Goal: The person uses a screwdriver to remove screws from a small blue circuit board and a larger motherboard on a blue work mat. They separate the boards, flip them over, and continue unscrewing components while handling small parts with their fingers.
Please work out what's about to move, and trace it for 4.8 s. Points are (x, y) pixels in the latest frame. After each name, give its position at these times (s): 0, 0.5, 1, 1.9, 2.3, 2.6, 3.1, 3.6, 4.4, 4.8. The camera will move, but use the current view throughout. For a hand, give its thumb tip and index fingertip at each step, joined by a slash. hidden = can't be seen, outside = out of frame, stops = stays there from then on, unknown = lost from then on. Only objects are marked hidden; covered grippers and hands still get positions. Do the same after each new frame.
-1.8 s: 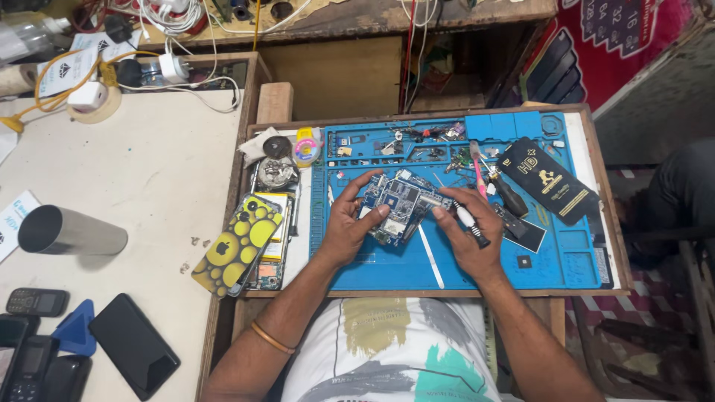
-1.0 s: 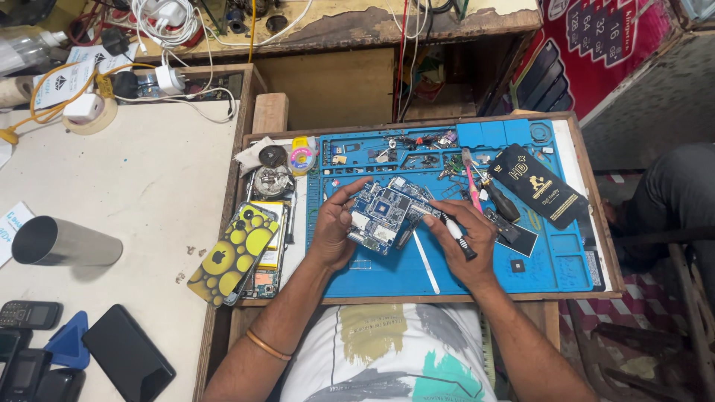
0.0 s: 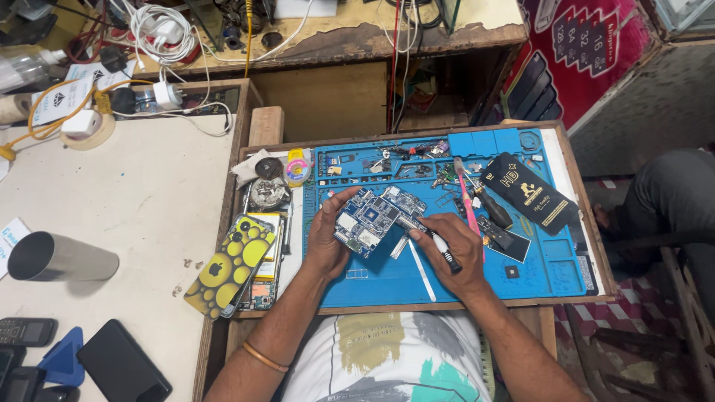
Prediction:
dark blue motherboard with narrow arm: (371, 219) (376, 219) (384, 223) (348, 219) (341, 213) (341, 213) (354, 221) (353, 220) (401, 241) (378, 222)
black and white precision screwdriver: (440, 243) (446, 242) (451, 238) (434, 257) (436, 257) (437, 259) (435, 246) (457, 223) (438, 243) (427, 246)
left hand: (327, 201)/(359, 192) (346, 205)/(364, 192) (382, 239)/(362, 198) (371, 243)/(331, 192) (362, 237)/(328, 190) (363, 238)/(330, 191) (374, 249)/(341, 191) (377, 245)/(338, 190) (403, 282)/(374, 208) (391, 264)/(350, 196)
right hand: (414, 234)/(420, 221) (420, 229)/(427, 220) (424, 226)/(429, 215) (409, 248)/(406, 235) (412, 246)/(408, 234) (411, 248)/(406, 236) (415, 241)/(420, 217) (434, 227)/(445, 198) (414, 238)/(414, 242) (409, 242)/(404, 248)

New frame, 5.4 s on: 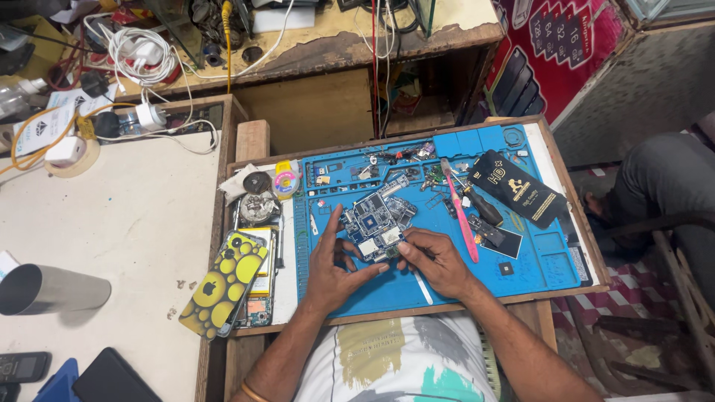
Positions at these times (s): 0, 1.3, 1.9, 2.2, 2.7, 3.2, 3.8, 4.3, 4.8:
dark blue motherboard with narrow arm: (374, 224) (375, 223) (366, 237) (367, 235) (342, 206) (369, 225) (371, 231) (366, 228) (359, 230)
black and white precision screwdriver: (421, 251) (418, 246) (412, 258) (413, 253) (420, 241) (419, 247) (416, 246) (426, 232) (420, 240)
left hand: (383, 271)/(337, 205) (362, 247)/(336, 204) (335, 228)/(341, 232) (335, 228)/(343, 233) (336, 229)/(335, 220) (352, 246)/(351, 233) (354, 251)/(353, 236) (350, 247)/(349, 229) (341, 244)/(344, 230)
right hand: (403, 247)/(401, 262) (400, 250)/(398, 254) (391, 268)/(393, 261) (395, 263)/(394, 258) (408, 245)/(400, 234) (408, 247)/(407, 233) (406, 247)/(401, 229) (419, 230)/(415, 213) (410, 248)/(409, 225)

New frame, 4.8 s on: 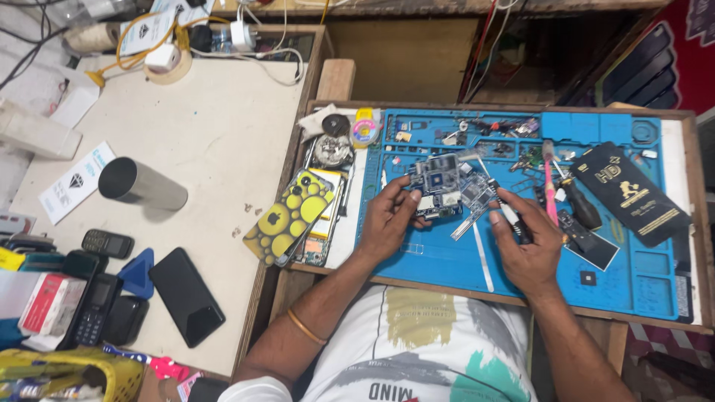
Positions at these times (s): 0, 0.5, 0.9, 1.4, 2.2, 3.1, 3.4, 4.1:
black and white precision screwdriver: (508, 212) (503, 217) (512, 231) (504, 226) (490, 234) (484, 241) stops
left hand: (416, 195)/(421, 181) (412, 195)/(416, 182) (416, 200)/(419, 187) (417, 202)/(421, 189) (420, 205)/(422, 188) (413, 201)/(409, 180) (420, 209)/(418, 188) (410, 196)/(407, 181)
right hand: (493, 218)/(500, 193) (491, 220)/(498, 205) (496, 223)/(506, 216) (489, 221)/(494, 211) (475, 229)/(481, 217) (471, 236)/(473, 227) (473, 237)/(472, 230) (466, 242)/(467, 230)

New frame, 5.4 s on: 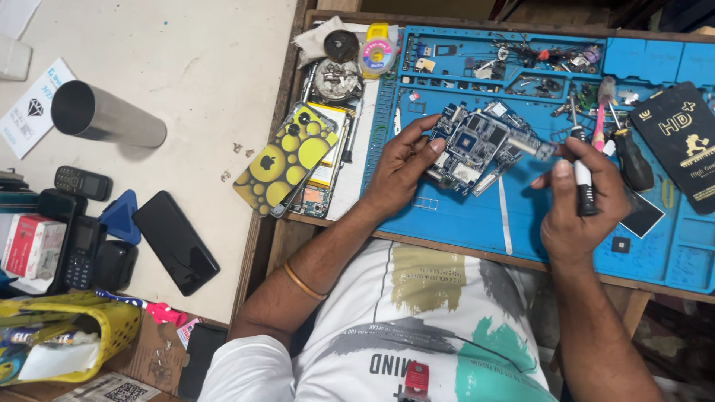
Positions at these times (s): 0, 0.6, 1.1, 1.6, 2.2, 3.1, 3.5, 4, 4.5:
dark blue motherboard with narrow arm: (470, 147) (464, 153) (444, 135) (433, 127) (434, 133) (450, 129) (462, 144) (479, 152) (472, 159)
black and white precision screwdriver: (581, 170) (548, 195) (514, 197) (513, 207) (500, 223) (570, 191) (529, 194) (535, 191) (535, 190)
left hand: (438, 144)/(445, 119) (435, 142)/(436, 108) (452, 162)/(460, 154) (440, 154)/(450, 143) (439, 159)/(447, 150) (460, 158)/(468, 149) (468, 177)/(479, 170) (440, 180)/(471, 159) (416, 152)/(471, 152)
right hand: (564, 163)/(566, 147) (524, 186)/(514, 184) (498, 185)/(490, 184) (504, 200)/(502, 178) (489, 210)/(483, 191) (548, 182)/(546, 161) (496, 194)/(509, 168) (502, 184)/(514, 172) (502, 181)/(518, 164)

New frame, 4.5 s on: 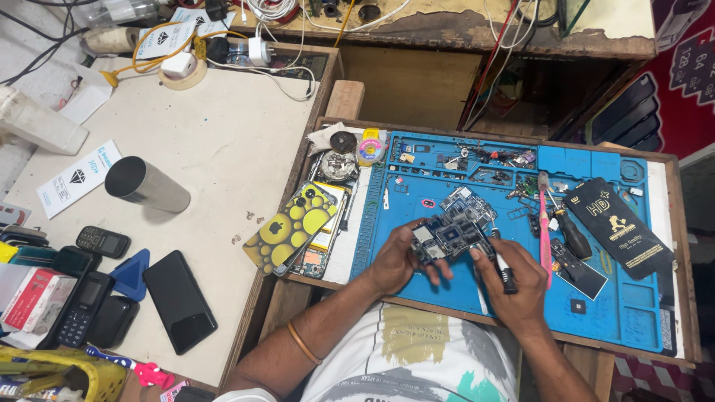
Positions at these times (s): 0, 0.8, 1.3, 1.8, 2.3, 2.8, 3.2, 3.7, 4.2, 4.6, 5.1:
dark blue motherboard with narrow arm: (449, 236) (445, 236) (442, 222) (453, 228) (438, 219) (445, 223) (444, 227) (446, 221) (445, 219) (444, 226) (445, 227)
black and white precision screwdriver: (502, 261) (497, 274) (519, 259) (527, 257) (518, 258) (510, 259) (510, 261) (512, 259) (509, 265) (504, 272) (503, 274)
left hand: (405, 227)/(448, 231) (406, 206)/(444, 231) (404, 205)/(451, 215) (419, 217)/(463, 232) (405, 202)/(446, 220) (413, 205)/(445, 227) (428, 219)/(438, 239) (431, 223)/(428, 198) (448, 257)/(431, 190) (454, 257)/(436, 194) (442, 256)/(434, 192)
right hand: (474, 254)/(486, 240) (470, 262)/(485, 255) (492, 247)/(501, 242) (504, 244)/(506, 241) (488, 253)/(498, 239) (484, 251)/(495, 229) (486, 249)/(497, 236) (485, 250)/(497, 231) (477, 257)/(493, 239) (477, 268)/(487, 252) (476, 269)/(487, 253)

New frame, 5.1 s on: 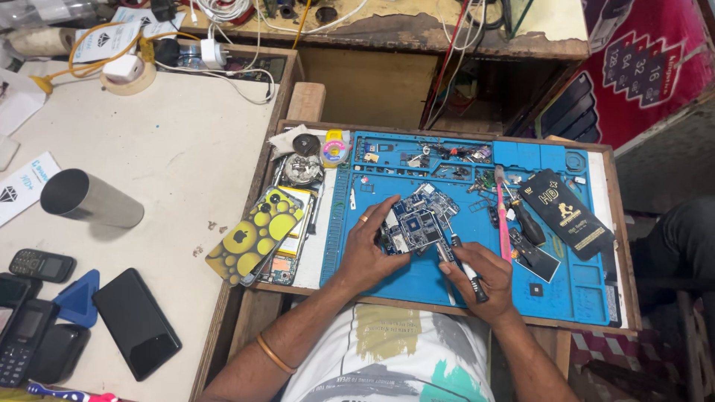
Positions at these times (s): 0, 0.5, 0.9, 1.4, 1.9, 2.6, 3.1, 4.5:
dark blue motherboard with narrow arm: (411, 228) (416, 225) (410, 211) (411, 213) (406, 207) (407, 204) (410, 205) (400, 205)
black and white precision screwdriver: (468, 269) (479, 266) (499, 255) (474, 267) (472, 328) (530, 212) (468, 258) (459, 258)
left hand: (410, 256)/(399, 194) (419, 257)/(398, 202) (396, 222)/(394, 211) (398, 225)/(394, 213) (400, 223)/(393, 211) (401, 222)/(394, 207) (404, 226)/(382, 182) (393, 217)/(376, 183)
right hand: (443, 267)/(452, 251) (458, 256)/(454, 249) (489, 245)/(478, 233) (461, 258)/(457, 243) (499, 387)/(488, 374) (532, 211)/(508, 199) (443, 250)/(450, 239) (436, 253)/(441, 244)

